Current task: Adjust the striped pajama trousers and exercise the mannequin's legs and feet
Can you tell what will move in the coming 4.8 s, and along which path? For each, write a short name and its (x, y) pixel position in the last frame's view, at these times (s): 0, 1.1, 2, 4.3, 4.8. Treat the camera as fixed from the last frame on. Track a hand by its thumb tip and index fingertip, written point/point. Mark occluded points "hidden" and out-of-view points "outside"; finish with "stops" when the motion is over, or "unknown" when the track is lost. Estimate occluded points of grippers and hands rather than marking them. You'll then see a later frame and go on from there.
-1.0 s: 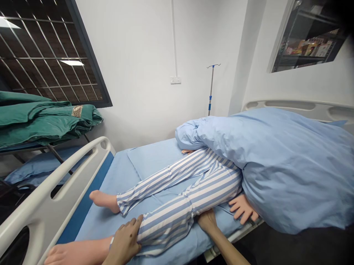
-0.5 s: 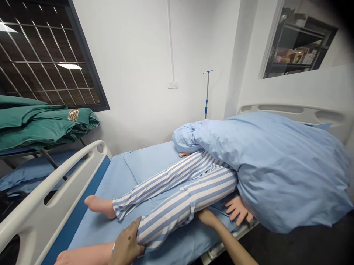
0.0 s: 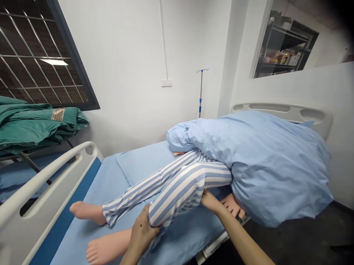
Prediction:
mannequin's left leg in striped pajamas: (176, 194) (157, 217) (157, 225) (159, 220) (159, 222)
left hand: (153, 225)/(152, 203) (120, 249)/(130, 220) (109, 263)/(118, 240) outside/(119, 234) unknown
right hand: (197, 194)/(189, 194) (192, 213)/(187, 207) (189, 216)/(187, 213) unknown

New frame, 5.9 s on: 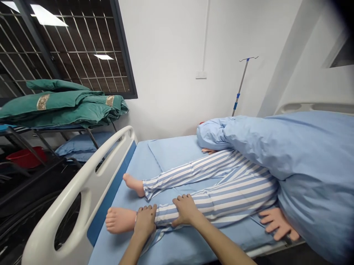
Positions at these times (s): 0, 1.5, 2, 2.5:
left hand: (151, 223)/(156, 208) (156, 203)/(159, 202) (156, 205)/(158, 203) (154, 200)/(157, 197)
right hand: (172, 227)/(174, 205) (138, 196)/(140, 183) (143, 205)/(144, 193) (145, 201)/(145, 191)

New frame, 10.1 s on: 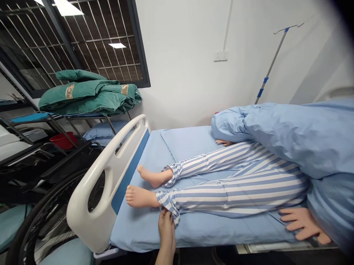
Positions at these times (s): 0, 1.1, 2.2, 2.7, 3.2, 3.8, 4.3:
left hand: (171, 210)/(168, 207) (160, 207)/(159, 205) (157, 210)/(158, 207) (157, 211)/(159, 210) (151, 209)/(157, 202) (156, 209)/(158, 203) (156, 209)/(159, 207)
right hand: (314, 236)/(294, 235) (319, 239)/(298, 240) (318, 234)/(290, 216) (145, 230)/(146, 242) (151, 205)/(148, 202) (150, 195)/(156, 195) unknown

